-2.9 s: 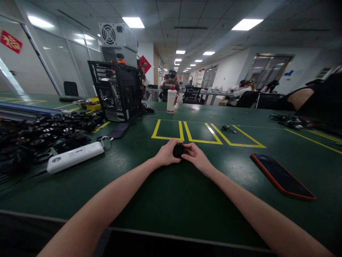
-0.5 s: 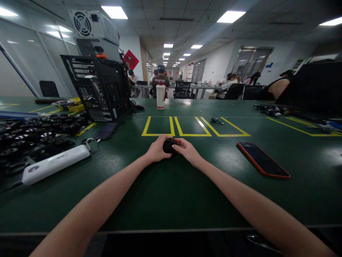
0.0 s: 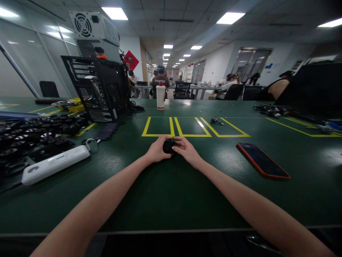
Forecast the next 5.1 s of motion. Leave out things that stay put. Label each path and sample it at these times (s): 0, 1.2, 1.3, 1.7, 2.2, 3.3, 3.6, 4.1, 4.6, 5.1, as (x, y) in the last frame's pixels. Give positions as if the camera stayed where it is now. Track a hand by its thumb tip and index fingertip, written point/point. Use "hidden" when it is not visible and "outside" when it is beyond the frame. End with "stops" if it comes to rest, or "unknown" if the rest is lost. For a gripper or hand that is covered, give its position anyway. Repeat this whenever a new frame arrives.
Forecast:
black round plastic threaded housing: (167, 147) (159, 139) (157, 136) (134, 163) (85, 213) (124, 217) (154, 169) (167, 142) stops
black plastic ring nut: (173, 145) (188, 142) (196, 140) (201, 160) (147, 213) (136, 213) (162, 167) (171, 141) stops
left hand: (171, 155)/(172, 139) (166, 144)/(160, 134) (164, 141)/(157, 132) (141, 172)/(141, 154) (92, 225)/(97, 188) (130, 233)/(139, 196) (160, 181)/(163, 156) (172, 150)/(172, 135) stops
right hand: (174, 148)/(174, 140) (185, 145)/(187, 138) (193, 142)/(195, 136) (198, 163)/(197, 153) (153, 231)/(142, 198) (136, 227)/(135, 209) (165, 172)/(162, 163) (173, 144)/(172, 138) stops

